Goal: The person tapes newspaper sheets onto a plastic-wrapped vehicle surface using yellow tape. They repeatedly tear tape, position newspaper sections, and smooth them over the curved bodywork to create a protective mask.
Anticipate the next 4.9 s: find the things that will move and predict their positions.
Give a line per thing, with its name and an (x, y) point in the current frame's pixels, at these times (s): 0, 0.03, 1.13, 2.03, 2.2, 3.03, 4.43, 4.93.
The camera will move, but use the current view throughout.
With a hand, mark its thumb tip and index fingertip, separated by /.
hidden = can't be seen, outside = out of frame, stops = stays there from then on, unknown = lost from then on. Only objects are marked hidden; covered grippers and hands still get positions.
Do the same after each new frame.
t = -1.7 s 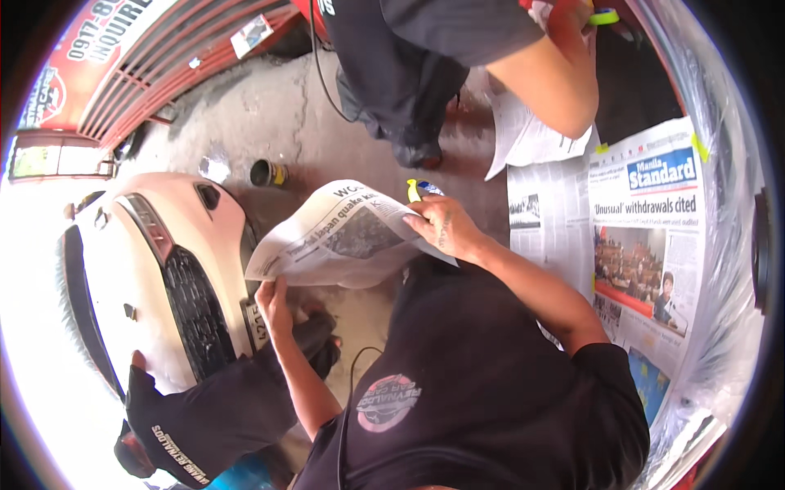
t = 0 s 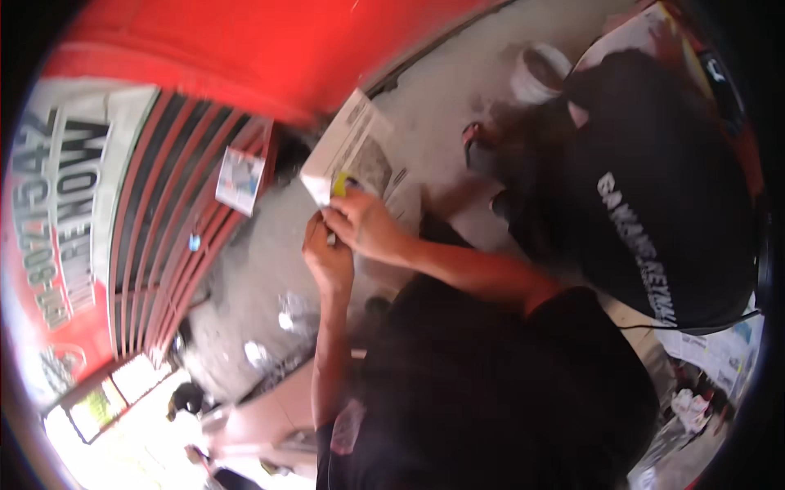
newspaper sheet: (356, 157) (354, 146) outside outside outside hidden hidden hidden
yellow tape roll: (345, 185) (342, 176) outside outside outside hidden hidden hidden
left hand: (344, 223)/(339, 212) (338, 213)/(332, 201) outside outside outside unknown
right hand: (332, 219)/(335, 208) (324, 206)/(327, 197) outside outside outside unknown

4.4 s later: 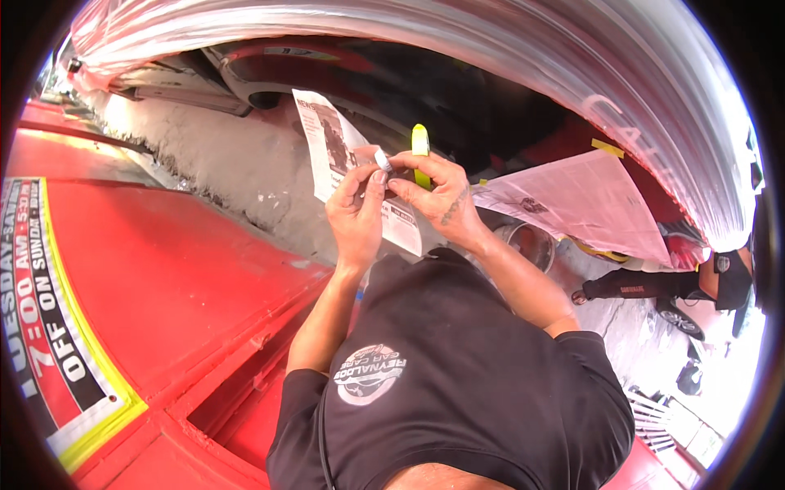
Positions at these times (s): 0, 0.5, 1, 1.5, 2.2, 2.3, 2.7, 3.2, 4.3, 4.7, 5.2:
newspaper sheet: (343, 153) (403, 173) (435, 178) (448, 177) (459, 193) (460, 191) (459, 189) (461, 187) (478, 193) (476, 189) (446, 198)
yellow tape roll: (421, 149) (461, 174) (484, 183) (494, 194) (508, 198) (509, 198) (509, 196) (508, 192) (521, 187) (518, 185) (483, 211)
left hand: (379, 175)/(385, 169) (430, 201)/(430, 194) (445, 205)/(447, 199) (447, 205)/(451, 198) (472, 217)/(475, 211) (474, 215)/(477, 209) (478, 215)/(481, 212) (472, 209)/(477, 209) (460, 204)/(466, 207) (474, 219)/(470, 200) (459, 248)/(451, 224)
right hand: (395, 187)/(394, 163) (445, 200)/(435, 184) (462, 210)/(456, 192) (475, 213)/(471, 200) (491, 216)/(482, 205) (492, 214)/(484, 203) (494, 216)/(483, 205) (491, 211)/(483, 201) (507, 202)/(499, 195) (509, 207)/(496, 199) (473, 239)/(464, 232)

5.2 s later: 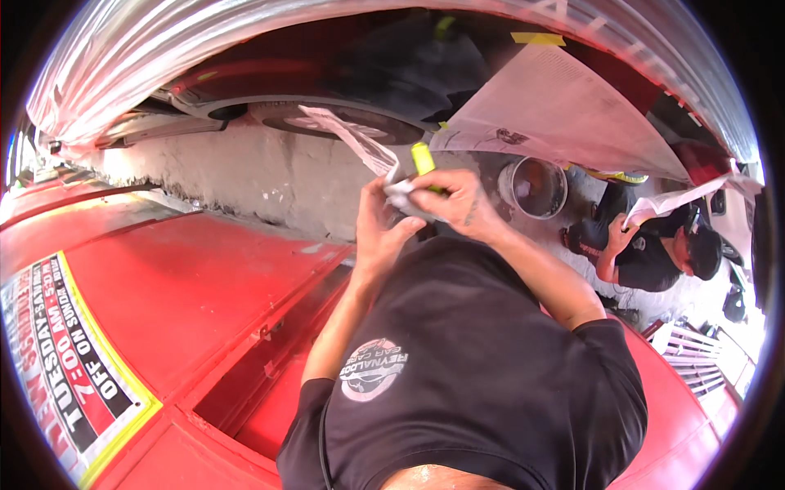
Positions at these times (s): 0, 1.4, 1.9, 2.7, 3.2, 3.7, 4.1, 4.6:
newspaper sheet: (378, 159) (373, 100) (362, 93) (362, 67) (373, 70) (316, 82) (331, 83) (343, 64)
yellow tape roll: (424, 162) (607, 119) (607, 109) (606, 93) (545, 100) (342, 64) (363, 54) (495, 56)
left hand: (406, 208)/(393, 185) (181, 89)/(184, 91) (189, 62)/(193, 50) (283, 31)/(261, 23) (316, 53)/(316, 36) (331, 69)/(330, 45) (332, 60)/(328, 54) (320, 50)/(319, 47)
right hand: (419, 195)/(411, 189) (596, 99)/(596, 95) (594, 74)/(595, 69) (581, 66)/(582, 68) (517, 122)/(526, 100) (356, 88)/(346, 62) (370, 76)/(365, 56) (453, 62)/(457, 36)

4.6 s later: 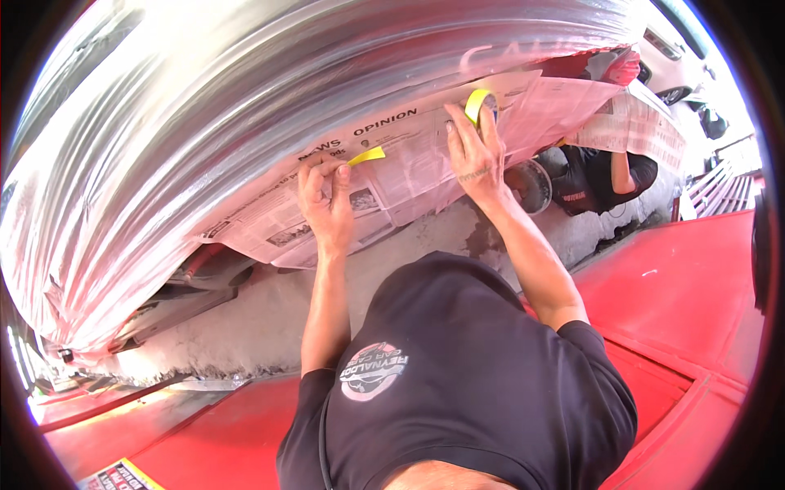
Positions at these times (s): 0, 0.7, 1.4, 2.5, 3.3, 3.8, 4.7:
newspaper sheet: (374, 171) (371, 188) (378, 168) (361, 172) (342, 182) (351, 176) (355, 171)
yellow tape roll: (481, 108) (495, 85) (509, 83) (481, 93) (477, 88) stops
yellow tape strip: (367, 156) (373, 169) (359, 158) (299, 177) (210, 228) (251, 248) (255, 239)
left hand: (347, 167)/(343, 166) (352, 179)/(348, 176) (339, 168)/(335, 163) (301, 173)/(296, 172) (216, 231)/(217, 228) (259, 250)/(265, 247) (258, 237)/(269, 238)
right hand: (453, 129)/(449, 107) (459, 109)/(464, 102) (490, 97)/(490, 80) (435, 125)/(443, 84) (431, 118)/(439, 72) (424, 118)/(435, 69) (425, 116)/(436, 67)

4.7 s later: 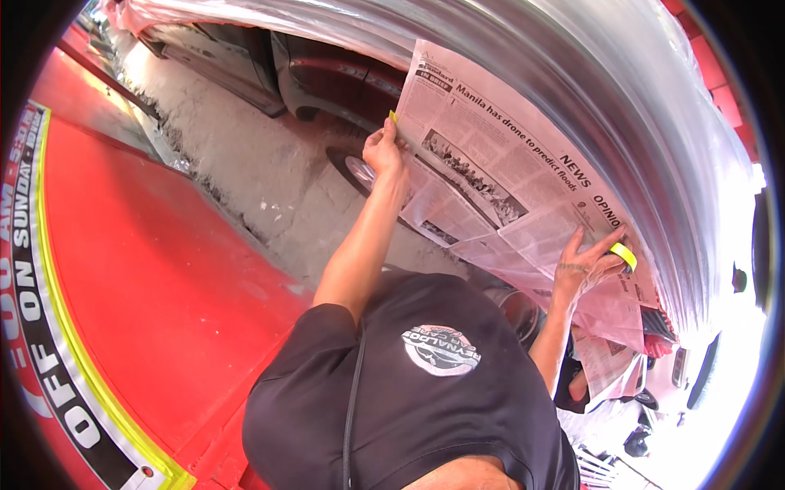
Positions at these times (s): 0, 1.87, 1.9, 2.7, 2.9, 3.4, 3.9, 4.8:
newspaper sheet: (515, 190) (508, 170) (508, 170) (512, 177) (519, 182) (520, 177) (512, 172) (519, 170)
yellow tape roll: (622, 257) (586, 268) (586, 269) (583, 271) (586, 272) (583, 270) (585, 282) (560, 294)
left hand: (388, 119)/(389, 129) (567, 268)/(579, 266) (566, 268)/(578, 268) (567, 278)/(578, 280) (567, 281)/(579, 280) (569, 263)/(573, 263) (576, 268)/(583, 265) (595, 262)/(610, 248)
right hand: (581, 228)/(625, 225) (581, 287)/(588, 288) (581, 288)/(587, 288) (579, 288)/(584, 287) (577, 290)/(581, 292) (583, 294)/(594, 281) (573, 283)/(581, 275) (581, 290)/(579, 283)

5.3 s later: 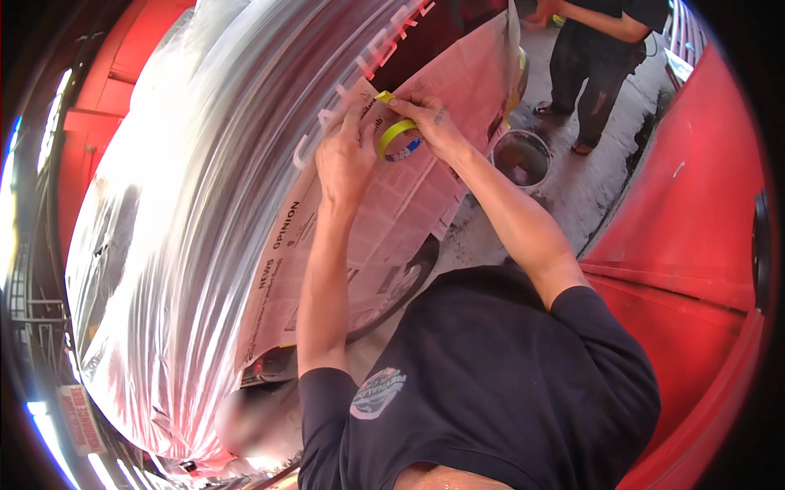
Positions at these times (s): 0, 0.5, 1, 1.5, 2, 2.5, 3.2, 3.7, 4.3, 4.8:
newspaper sheet: (350, 233) (356, 231) (334, 244) (334, 244) (334, 244) (334, 244) (334, 244) (334, 244) (330, 249) (330, 251)
yellow tape roll: (400, 141) (396, 137) (418, 153) (356, 209) (360, 252) (330, 286) (335, 260) (311, 252) (314, 256) (304, 257)
yellow tape strip: hidden hidden hidden hidden hidden hidden (311, 266) (265, 248) (261, 255) (277, 264)
left hand: (370, 126)/(362, 105) (370, 114)/(376, 91) (393, 157)/(393, 137) (379, 229)/(368, 215) (382, 262)/(372, 251) (316, 301)/(311, 287) (297, 279)/(295, 278) (264, 251)/(256, 254) (265, 251)/(255, 254) (281, 262)/(267, 264)
right hand: (393, 102)/(388, 106) (389, 98)/(388, 108) (426, 153)/(414, 140) (388, 203)/(381, 194) (384, 234)/(383, 231) (347, 274)/(345, 276) (319, 240)/(314, 234) (297, 235)/(277, 227) (300, 241)/(273, 228) (289, 240)/(271, 229)

